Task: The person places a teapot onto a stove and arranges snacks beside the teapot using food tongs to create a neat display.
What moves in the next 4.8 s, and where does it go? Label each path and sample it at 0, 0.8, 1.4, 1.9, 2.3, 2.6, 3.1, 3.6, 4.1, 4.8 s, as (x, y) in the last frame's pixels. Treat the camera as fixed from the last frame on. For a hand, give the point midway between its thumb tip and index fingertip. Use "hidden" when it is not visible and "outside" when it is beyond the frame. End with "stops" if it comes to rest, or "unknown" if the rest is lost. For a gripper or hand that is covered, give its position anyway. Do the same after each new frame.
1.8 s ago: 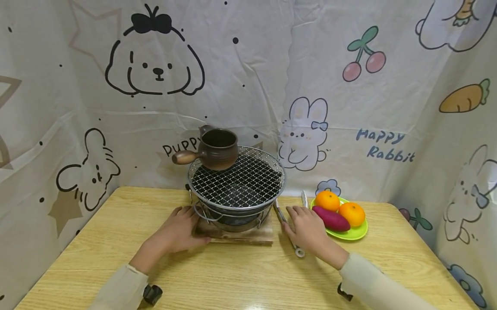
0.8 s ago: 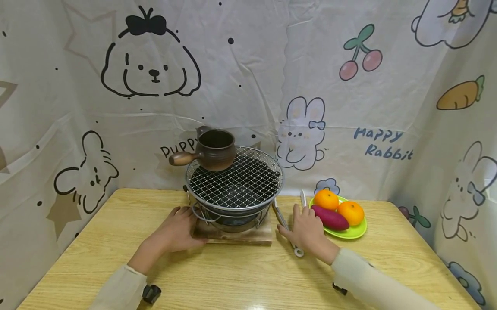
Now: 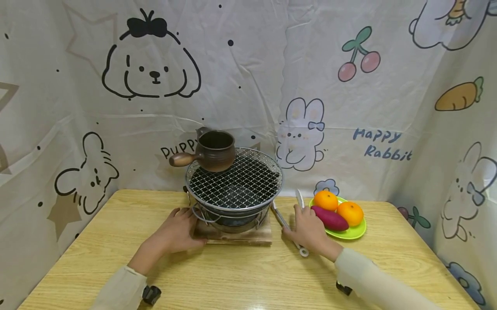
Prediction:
metal food tongs: (290, 224) (291, 223) (294, 220) (296, 217) (299, 215) (300, 214) (303, 212) (310, 203) (319, 189) (336, 183)
right hand: (288, 216) (288, 214) (291, 214) (296, 211) (298, 209) (299, 208) (300, 206) (307, 199) (316, 187) (330, 182)

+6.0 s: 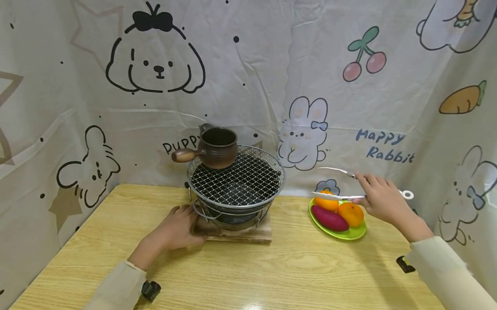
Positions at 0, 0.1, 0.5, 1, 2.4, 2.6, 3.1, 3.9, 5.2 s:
metal food tongs: (357, 188) (358, 189) (357, 190) (360, 193) (358, 200) stops
right hand: (351, 187) (351, 187) (351, 189) (354, 193) (354, 200) stops

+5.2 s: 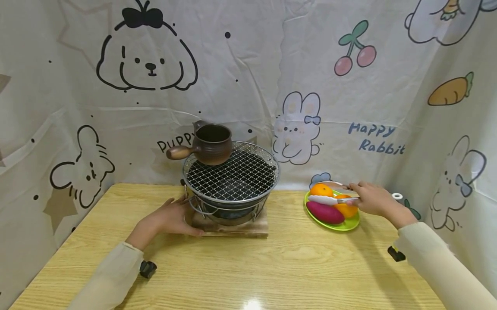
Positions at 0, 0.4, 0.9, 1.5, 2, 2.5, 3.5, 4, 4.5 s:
metal food tongs: (349, 195) (350, 196) (349, 196) (348, 196) (348, 196) (349, 191) (343, 178) (340, 169) (336, 162)
orange: (322, 194) (321, 194) (321, 194) (320, 194) (320, 194) (319, 189) (312, 172) (308, 160) (303, 151)
right hand: (345, 194) (345, 195) (345, 196) (344, 197) (344, 196) (343, 192) (338, 177) (335, 169) (332, 163)

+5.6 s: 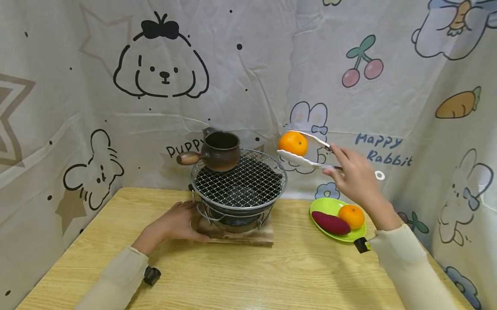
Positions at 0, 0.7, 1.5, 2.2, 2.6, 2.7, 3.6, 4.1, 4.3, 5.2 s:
metal food tongs: (327, 158) (317, 154) (308, 156) (299, 158) (296, 158) (296, 158) (289, 155) stops
orange: (293, 145) (280, 148) (273, 153) (265, 155) (263, 156) (263, 156) (257, 153) stops
right hand: (324, 158) (312, 154) (304, 156) (296, 156) (293, 158) (293, 158) (287, 154) stops

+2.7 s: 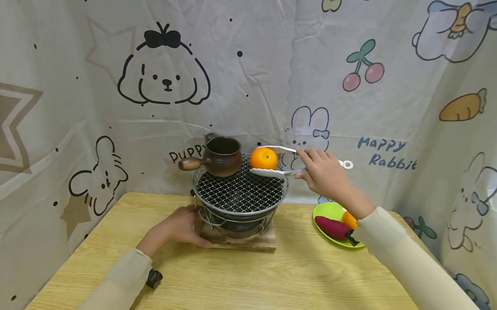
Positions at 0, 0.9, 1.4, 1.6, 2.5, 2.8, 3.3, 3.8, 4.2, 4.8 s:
metal food tongs: (297, 162) (290, 159) (286, 160) (287, 161) (288, 162) (287, 161) (287, 162) (289, 163) (290, 163) (293, 164)
right hand: (294, 162) (288, 159) (284, 158) (285, 159) (286, 160) (285, 161) (286, 162) (287, 163) (288, 163) (291, 163)

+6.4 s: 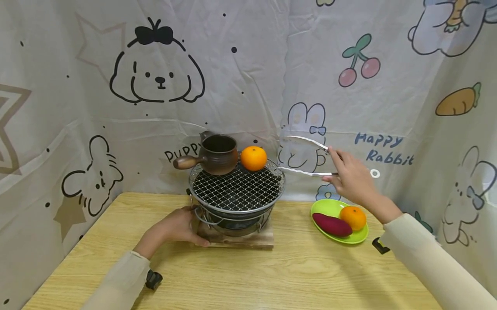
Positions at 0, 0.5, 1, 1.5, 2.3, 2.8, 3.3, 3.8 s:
metal food tongs: (327, 162) (343, 165) (362, 171) (378, 183) (388, 199) (388, 204) (386, 206) (380, 205)
right hand: (323, 162) (338, 165) (355, 172) (368, 183) (379, 198) (380, 203) (380, 205) (374, 203)

